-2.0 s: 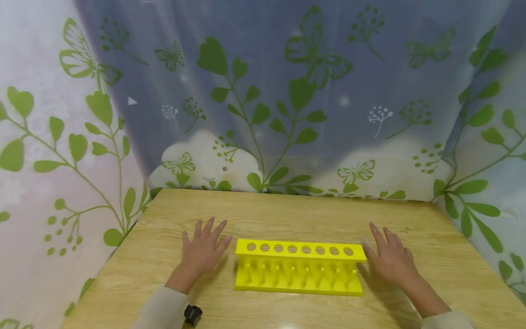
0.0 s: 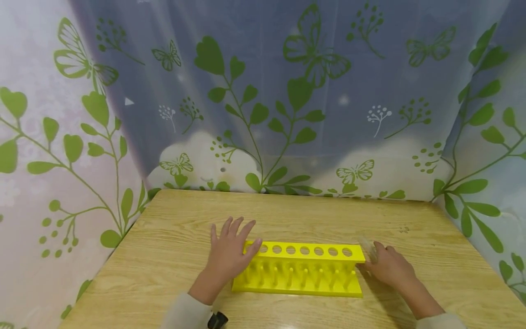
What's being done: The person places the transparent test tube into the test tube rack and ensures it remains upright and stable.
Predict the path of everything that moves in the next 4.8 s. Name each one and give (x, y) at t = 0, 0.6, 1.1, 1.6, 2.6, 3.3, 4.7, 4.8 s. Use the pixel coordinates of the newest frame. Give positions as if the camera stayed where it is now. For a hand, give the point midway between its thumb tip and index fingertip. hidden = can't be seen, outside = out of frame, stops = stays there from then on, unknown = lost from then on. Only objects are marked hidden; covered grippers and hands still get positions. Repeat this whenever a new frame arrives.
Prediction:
transparent test tube: (370, 251) (370, 254) (373, 259) (371, 237) (372, 224) (368, 220) (373, 218) (373, 218)
right hand: (362, 247) (365, 250) (364, 252) (364, 233) (363, 214) (360, 213) (365, 212) (365, 211)

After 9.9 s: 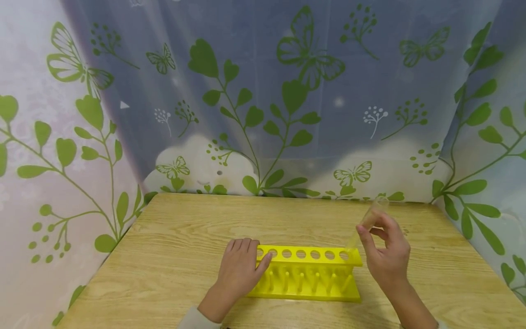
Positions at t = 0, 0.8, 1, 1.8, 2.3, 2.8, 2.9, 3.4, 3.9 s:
transparent test tube: (365, 225) (364, 224) (363, 224) (360, 228) (360, 229) (360, 230) (359, 231) (358, 234) (358, 236)

